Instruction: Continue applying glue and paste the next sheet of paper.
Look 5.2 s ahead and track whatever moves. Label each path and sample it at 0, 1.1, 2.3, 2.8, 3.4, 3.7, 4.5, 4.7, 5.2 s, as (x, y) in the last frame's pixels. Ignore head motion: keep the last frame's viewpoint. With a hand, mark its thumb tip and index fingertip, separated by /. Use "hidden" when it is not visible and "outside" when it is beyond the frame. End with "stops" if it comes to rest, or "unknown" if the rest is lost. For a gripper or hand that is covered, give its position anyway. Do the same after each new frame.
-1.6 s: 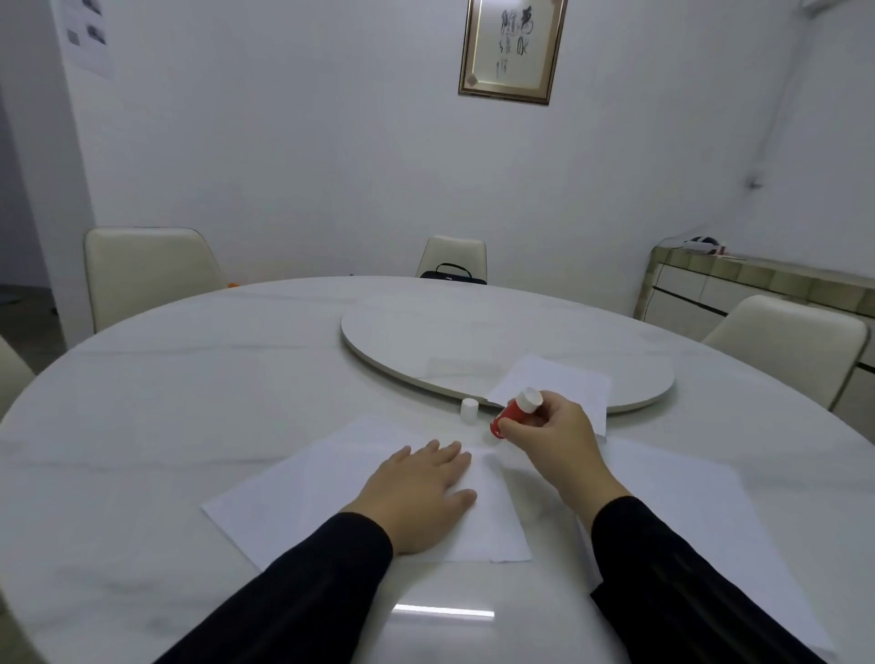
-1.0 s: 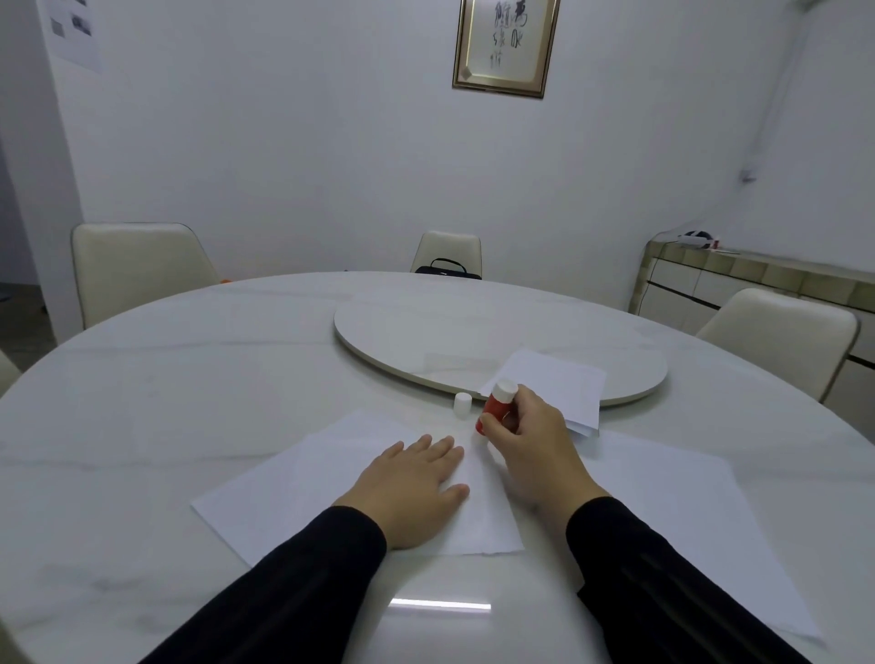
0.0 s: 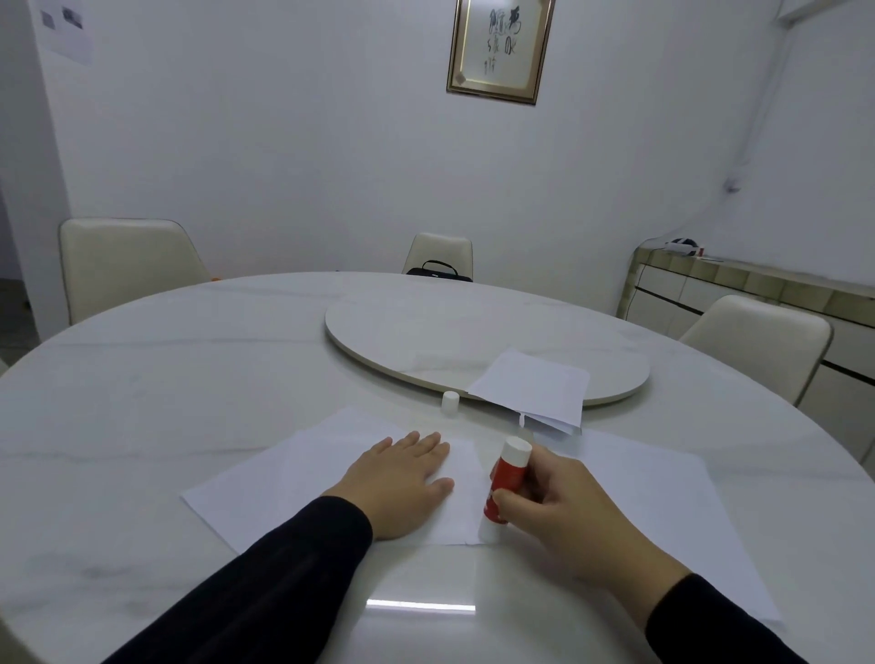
red and white glue stick: (506, 485) (454, 392) (587, 444) (559, 416) (480, 422) (500, 469) (559, 436) (492, 402) (466, 415)
white paper sheet: (394, 491) (402, 510) (394, 521) (406, 495) (409, 499) (405, 497) (408, 525) stops
left hand: (448, 475)/(451, 435) (435, 463)/(431, 424) (435, 491)/(477, 461) (462, 468)/(461, 428) (462, 483)/(460, 437) (461, 485)/(457, 438) (417, 531)/(439, 476) (439, 460)/(430, 421) (438, 471)/(431, 429)
right hand: (496, 504)/(496, 498) (448, 393)/(457, 386) (587, 438)/(595, 438) (550, 418)/(556, 402) (474, 424)/(484, 418) (490, 475)/(501, 465) (554, 434)/(554, 428) (483, 402)/(492, 396) (459, 422)/(471, 421)

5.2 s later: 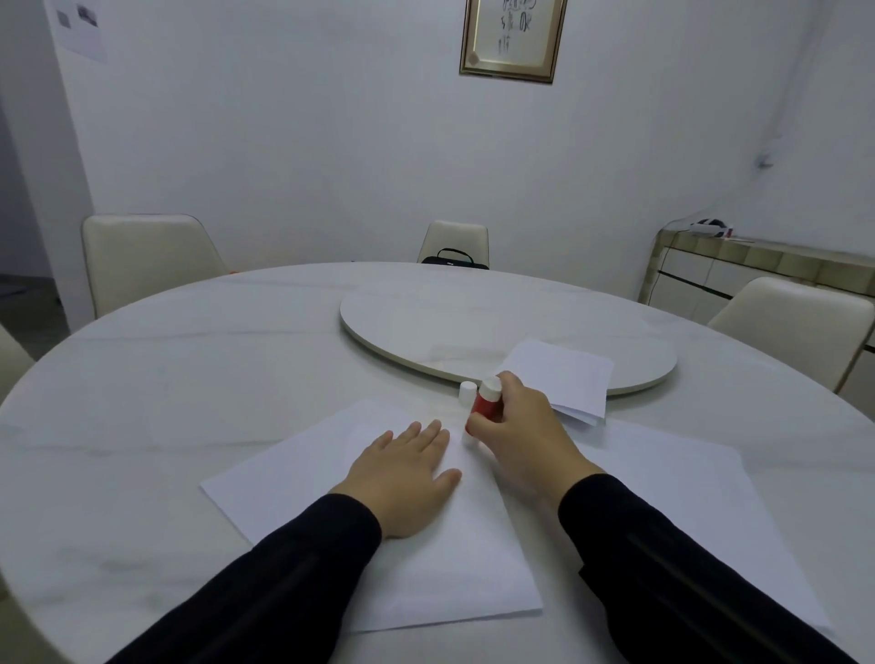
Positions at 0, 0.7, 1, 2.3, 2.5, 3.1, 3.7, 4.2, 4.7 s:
red and white glue stick: (484, 407) (551, 565) (604, 384) (480, 380) stops
white paper sheet: (424, 520) (432, 531) (432, 519) (486, 504) (517, 521) (511, 526) (505, 554) stops
white paper sheet: (684, 507) (684, 507) (684, 507) (684, 507) (724, 517) (717, 492) (817, 430) (530, 443) (483, 496)
left hand: (455, 464)/(448, 420) (456, 463)/(449, 420) (446, 446)/(430, 402) (470, 487)/(467, 450) (486, 494)/(475, 456) (481, 494)/(463, 458) (473, 448)/(469, 439) (397, 391)/(410, 392) (371, 462)/(364, 460)
right hand: (477, 414)/(489, 412) (552, 586)/(547, 563) (605, 402)/(613, 389) (640, 454)/(703, 453) (691, 504)/(762, 487) (728, 482)/(734, 478) (832, 431)/(824, 446) (586, 377)/(577, 375) (571, 476)/(574, 465)

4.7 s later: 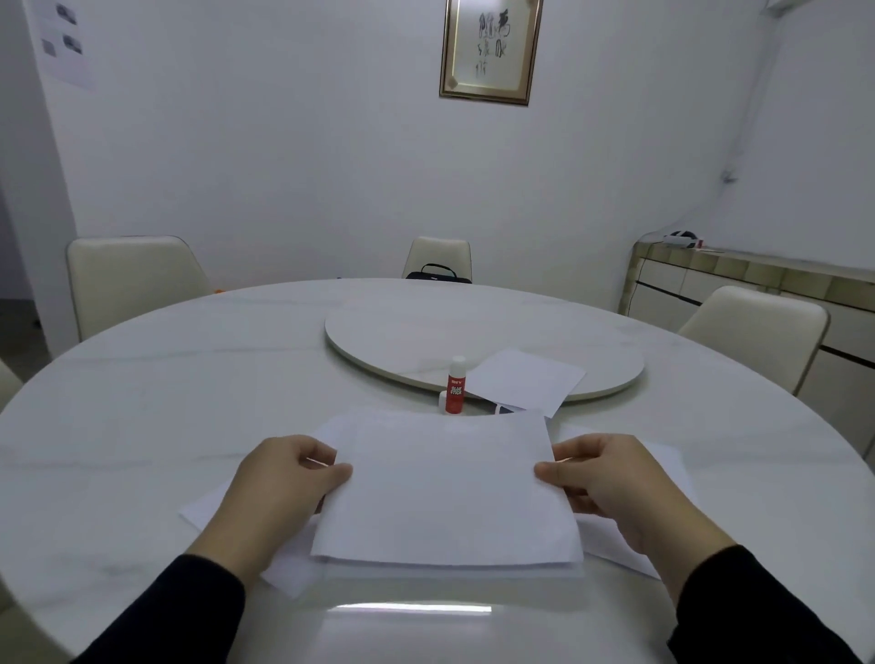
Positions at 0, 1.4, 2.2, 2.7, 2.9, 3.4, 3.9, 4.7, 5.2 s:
white paper sheet: (446, 486) (446, 500) (452, 511) (455, 517) (447, 515) (443, 515) (457, 514) (465, 520) (572, 283)
left hand: (352, 466)/(345, 464) (348, 486)/(341, 488) (351, 496)/(347, 494) (361, 468)/(348, 423) (450, 478)/(443, 395) (415, 565)/(433, 454) (400, 580)/(430, 455) (355, 600)/(427, 458) (349, 415)/(347, 418)
right hand: (536, 473)/(540, 463) (530, 487)/(541, 478) (531, 505)/(544, 489) (525, 487)/(545, 430) (443, 509)/(440, 416) (477, 570)/(458, 454) (535, 580)/(504, 457) (482, 481)/(495, 467) (619, 337)/(618, 344)

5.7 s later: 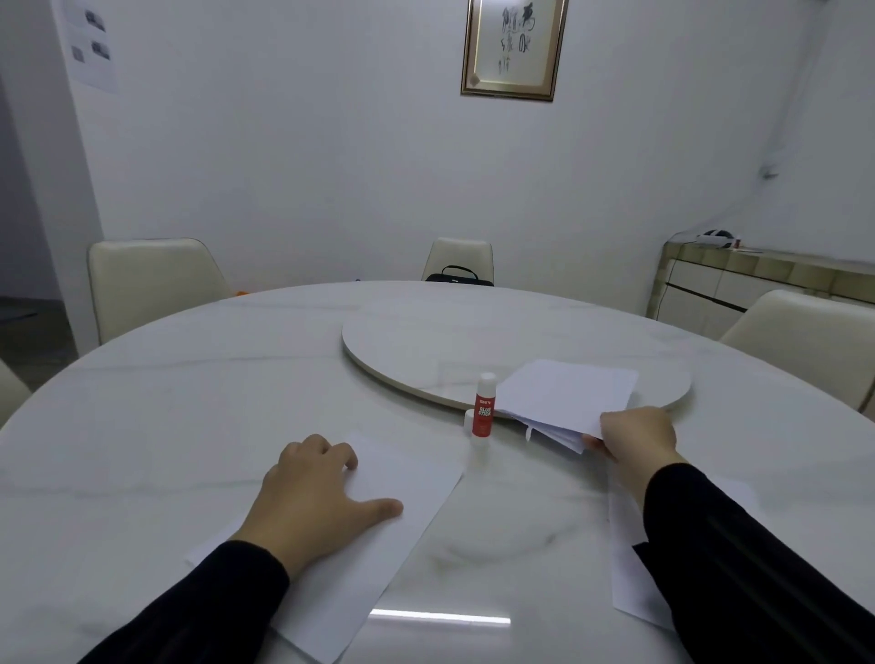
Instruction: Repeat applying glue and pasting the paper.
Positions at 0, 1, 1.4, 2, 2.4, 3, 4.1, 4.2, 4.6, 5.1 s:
red and white glue stick: (484, 409) (514, 361) (539, 438) (530, 503) (618, 517) (522, 426) (524, 612) (586, 522) (620, 469) (526, 449)
white paper sheet: (349, 527) (416, 557) (412, 559) (412, 559) (408, 560) (405, 573) (401, 573) (391, 578) (394, 551) (426, 565)
white paper sheet: (567, 394) (561, 414) stops
left hand: (404, 492)/(363, 452) (439, 558)/(470, 505) (492, 538)/(494, 477) (489, 540)/(493, 481) (485, 550)/(508, 495) (453, 493)/(451, 447) (461, 516)/(453, 461) (460, 533)/(464, 473) (461, 571)/(471, 501) (485, 537)/(487, 485)
right hand: (602, 431)/(605, 431) (508, 371)/(510, 365) (534, 424)/(535, 437) (516, 499)/(529, 508) (609, 496)/(607, 520) (517, 418)/(523, 415) (513, 596)/(512, 588) (571, 519)/(574, 503) (628, 449)/(623, 452) (523, 441)/(528, 443)

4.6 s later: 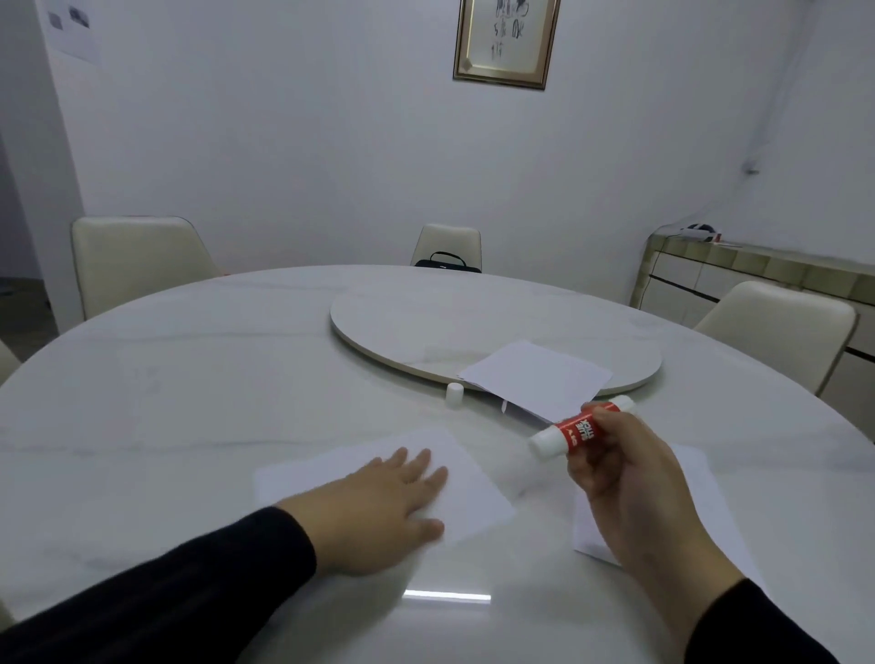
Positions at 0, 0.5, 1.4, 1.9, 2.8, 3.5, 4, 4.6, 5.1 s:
red and white glue stick: (582, 427) (501, 413) (505, 432) (576, 464) (428, 397) (497, 521) (532, 365) (475, 386) (475, 389)
white paper sheet: (379, 497) (408, 510) (401, 503) (393, 501) (387, 510) (385, 510) (420, 516) (423, 519) (437, 511)
white paper sheet: (660, 504) (660, 504) (660, 504) (660, 504) (660, 504) (660, 504) (660, 504) (660, 504) (669, 520)
left hand: (439, 519)/(451, 462) (462, 491)/(466, 448) (455, 489)/(468, 446) (446, 496)/(476, 458) (421, 466)/(420, 420) (418, 469)/(415, 425) (425, 455)/(402, 457) (422, 451)/(417, 450) (427, 456)/(415, 451)
right hand: (591, 410)/(586, 412) (499, 406)/(504, 408) (499, 436)/(498, 430) (567, 456)/(567, 450) (429, 392)/(432, 393) (503, 527)/(491, 516) (536, 373)/(539, 354) (463, 405)/(493, 374) (626, 501)/(648, 439)

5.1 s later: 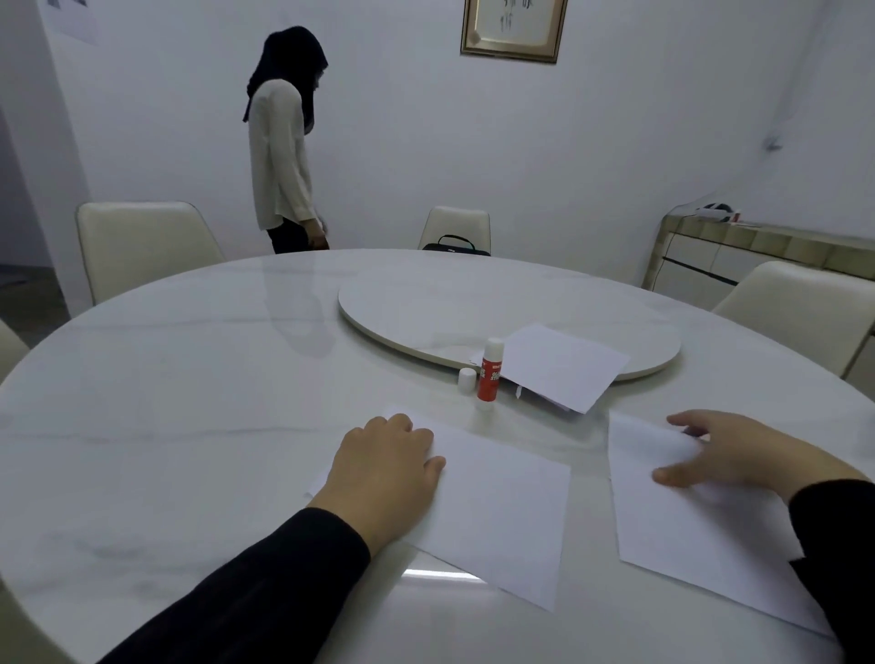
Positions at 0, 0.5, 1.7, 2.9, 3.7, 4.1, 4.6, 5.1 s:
white paper sheet: (451, 500) (469, 493) (458, 553) (458, 553) (458, 553) (458, 553) hidden hidden
white paper sheet: (704, 513) (796, 529) (473, 480) (466, 496) stops
left hand: (440, 444)/(427, 439) (450, 425)/(441, 425) (371, 443)/(363, 439) (371, 452)/(360, 449) (375, 462)/(359, 456) (369, 465)/(354, 456) (363, 469)/(351, 440) (452, 541)/(457, 428)
right hand: (647, 490)/(670, 425) (791, 514)/(753, 466) (546, 472)/(565, 482) (550, 486)/(573, 492) (551, 484)/(573, 490) (550, 485)/(574, 491) (545, 490)/(576, 477) (453, 539)/(459, 427)

